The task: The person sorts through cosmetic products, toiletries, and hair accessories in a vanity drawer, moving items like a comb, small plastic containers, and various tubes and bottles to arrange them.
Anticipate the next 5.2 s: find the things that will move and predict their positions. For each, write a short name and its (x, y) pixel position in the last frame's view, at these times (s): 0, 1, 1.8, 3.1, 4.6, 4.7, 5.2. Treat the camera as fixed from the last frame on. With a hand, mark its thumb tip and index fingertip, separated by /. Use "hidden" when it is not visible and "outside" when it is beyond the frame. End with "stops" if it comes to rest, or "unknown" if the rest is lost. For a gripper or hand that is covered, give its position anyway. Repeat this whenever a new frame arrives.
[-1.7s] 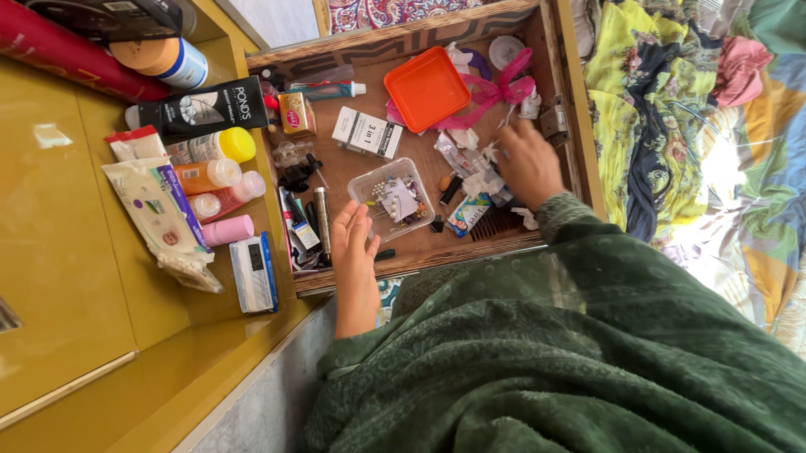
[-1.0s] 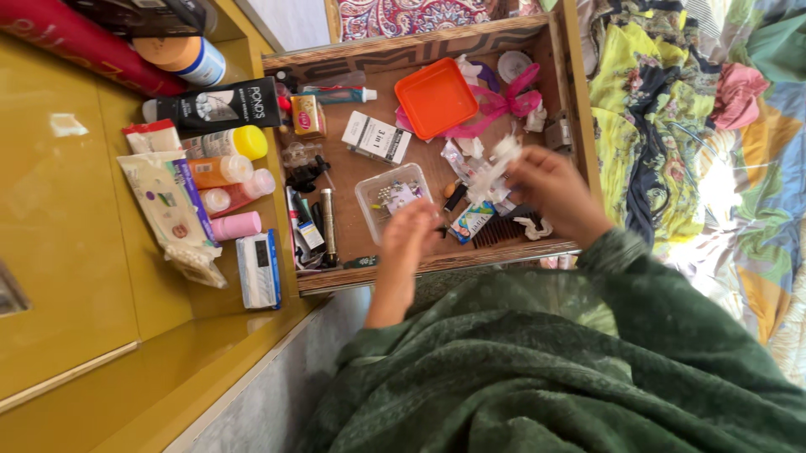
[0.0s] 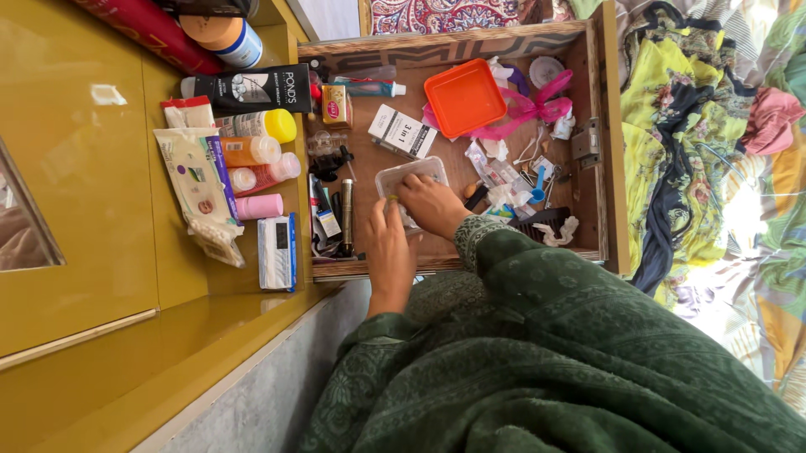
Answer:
round translucent white case: (545, 72) (537, 64) (487, 78) (383, 180) stops
left hand: (419, 236)/(394, 199) (399, 208)/(370, 181) (373, 210)/(348, 185) (402, 229)/(378, 200) (398, 220)/(374, 191) stops
right hand: (406, 206)/(399, 192) (526, 99)/(524, 94) (514, 82)/(504, 71) (399, 173)/(400, 170) (398, 179)/(397, 175) (400, 181)/(398, 177) (396, 178)/(395, 171)

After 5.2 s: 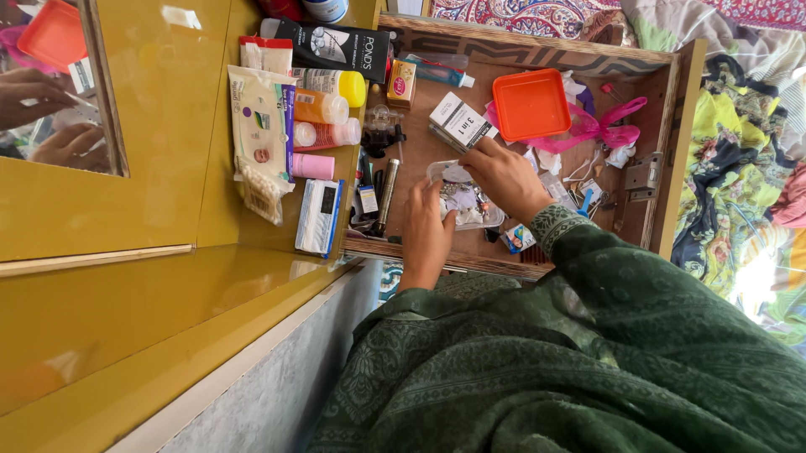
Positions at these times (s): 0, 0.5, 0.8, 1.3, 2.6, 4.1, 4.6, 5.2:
clear square plastic container: (463, 195) (464, 195) (466, 195) (479, 193) (488, 190) (478, 196) stops
orange square lid: (530, 104) (530, 104) (530, 104) (530, 104) (530, 104) (631, 148) (615, 154) (615, 154)
pink sheer ribbon: (597, 128) (597, 128) (597, 128) (597, 128) (577, 162) (577, 147) stops
round pink compact: hidden hidden hidden hidden hidden (545, 121) (548, 115) (559, 102)
left hand: (454, 214)/(438, 181) (455, 214)/(440, 181) (456, 214)/(440, 180) (471, 209)/(458, 175) (527, 217)/(514, 187) (475, 234)/(452, 211) (473, 234)/(449, 209) (464, 230)/(440, 208)
right hand: (465, 170)/(465, 163) (470, 169)/(470, 163) (473, 171)/(468, 163) (540, 180)/(539, 166) (588, 136)/(590, 125) (656, 133)/(653, 111) (546, 121)/(543, 104) (555, 99)/(572, 92)

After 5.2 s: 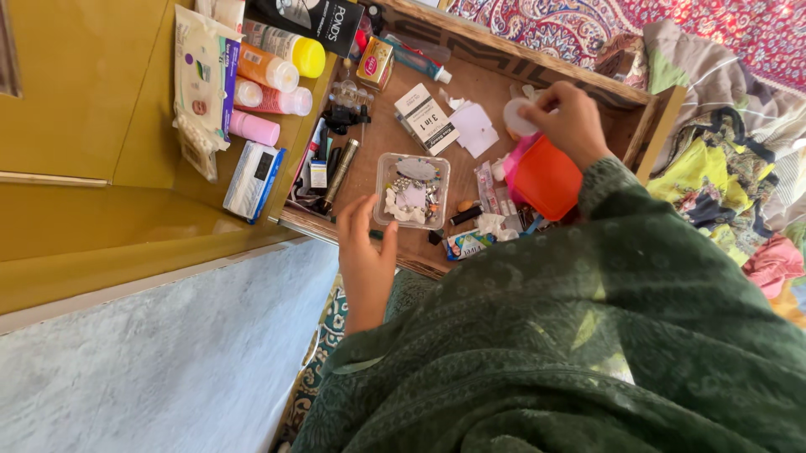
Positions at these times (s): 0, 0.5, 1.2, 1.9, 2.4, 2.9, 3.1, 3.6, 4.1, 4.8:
round pink compact: (521, 117) (442, 224) (434, 165) (413, 174) (411, 173) (408, 171) (409, 171) (407, 172) (409, 171) (415, 169)
left hand: (394, 223)/(374, 196) (431, 219)/(429, 204) (446, 220)/(425, 191) (467, 208)/(432, 181) (461, 213)/(432, 187) (399, 207)/(377, 180) (396, 207)/(382, 180) (394, 209)/(386, 181) (404, 202)/(391, 172) (410, 182)/(405, 156)
right hand: (520, 113)/(539, 110) (465, 240)/(461, 225) (451, 168)/(456, 158) (423, 175)/(428, 165) (428, 170)/(425, 165) (421, 175)/(423, 166) (419, 173)/(420, 166) (415, 176)/(422, 165) (426, 159)/(425, 153) (431, 171)/(434, 160)

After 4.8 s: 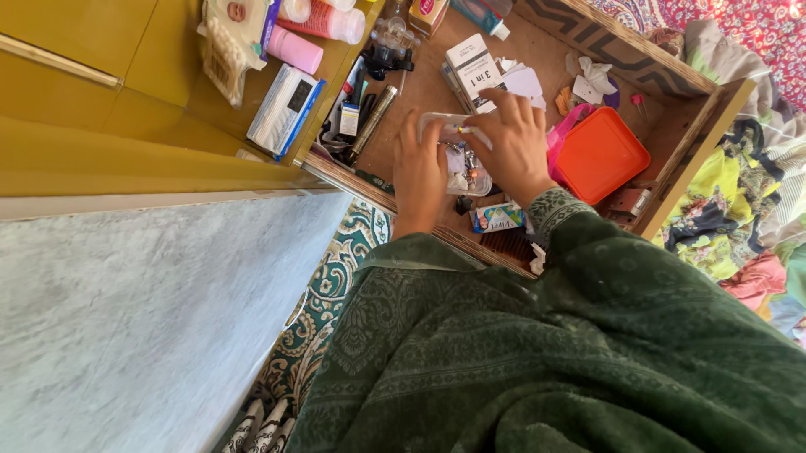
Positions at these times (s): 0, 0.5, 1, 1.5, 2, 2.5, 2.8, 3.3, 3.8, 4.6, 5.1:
small clear jewelry packet: hidden hidden hidden hidden hidden hidden hidden (580, 82) (562, 105) (445, 141) (435, 144)
left hand: (440, 148)/(441, 118) (440, 138)/(443, 114) (445, 126)/(447, 113) (440, 131)/(438, 108) (442, 151)/(429, 109) (439, 154)/(421, 110) (446, 160)/(435, 123) (444, 163)/(435, 127) (471, 159)/(459, 126) (418, 196)/(415, 182) (414, 194)/(410, 178)
right hand: (465, 138)/(470, 126) (466, 138)/(467, 128) (466, 140)/(471, 135) (470, 147)/(474, 135) (462, 142)/(469, 135) (549, 149)/(551, 137) (588, 105)/(590, 103) (573, 98)/(583, 95) (583, 110)/(582, 109) (458, 147)/(469, 139) (442, 149)/(451, 143)

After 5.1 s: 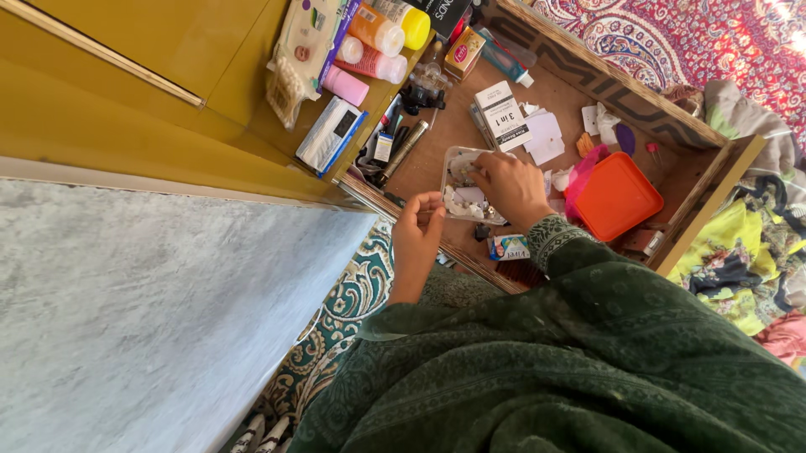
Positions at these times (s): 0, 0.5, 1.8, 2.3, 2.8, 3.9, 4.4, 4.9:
orange square lid: (618, 196) (618, 196) (631, 197) (666, 188) (721, 202) (581, 123) (568, 135) (568, 135)
pink sheer ribbon: (583, 175) (583, 175) (583, 175) (634, 189) (643, 199) (562, 173) stops
left hand: (442, 211)/(440, 197) (441, 210)/(439, 196) (452, 205)/(444, 181) (446, 196)/(443, 171) (457, 197)/(449, 174) (458, 212)/(453, 192) (469, 212)/(466, 192) (469, 217)/(466, 198)
right hand: (471, 173)/(480, 169) (470, 174)/(474, 169) (605, 236)/(613, 230) (665, 220)/(674, 222) (728, 234)/(738, 239) (587, 155)/(596, 151) (594, 261)/(596, 251) (596, 239)/(603, 229)

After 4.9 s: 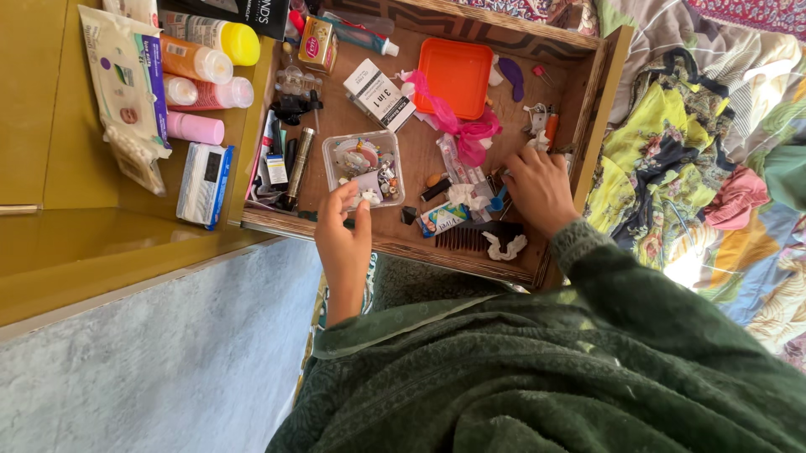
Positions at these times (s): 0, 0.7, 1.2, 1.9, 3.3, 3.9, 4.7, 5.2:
small earring: hidden (521, 157) (496, 151) (435, 138) (388, 138) (376, 164) hidden hidden
left hand: (365, 204)/(355, 186) (369, 203)/(359, 186) (453, 190)/(441, 162) (398, 179)/(396, 174) (387, 180)/(388, 168) (399, 197)/(398, 175) (373, 179)/(379, 162) (396, 182)/(403, 169)
right hand: (507, 176)/(510, 164) (520, 164)/(525, 156) (514, 148)/(509, 142) (451, 145)/(446, 145) (394, 145)/(404, 131) (379, 147)/(382, 131) (459, 167)/(468, 160) (524, 210)/(528, 206)

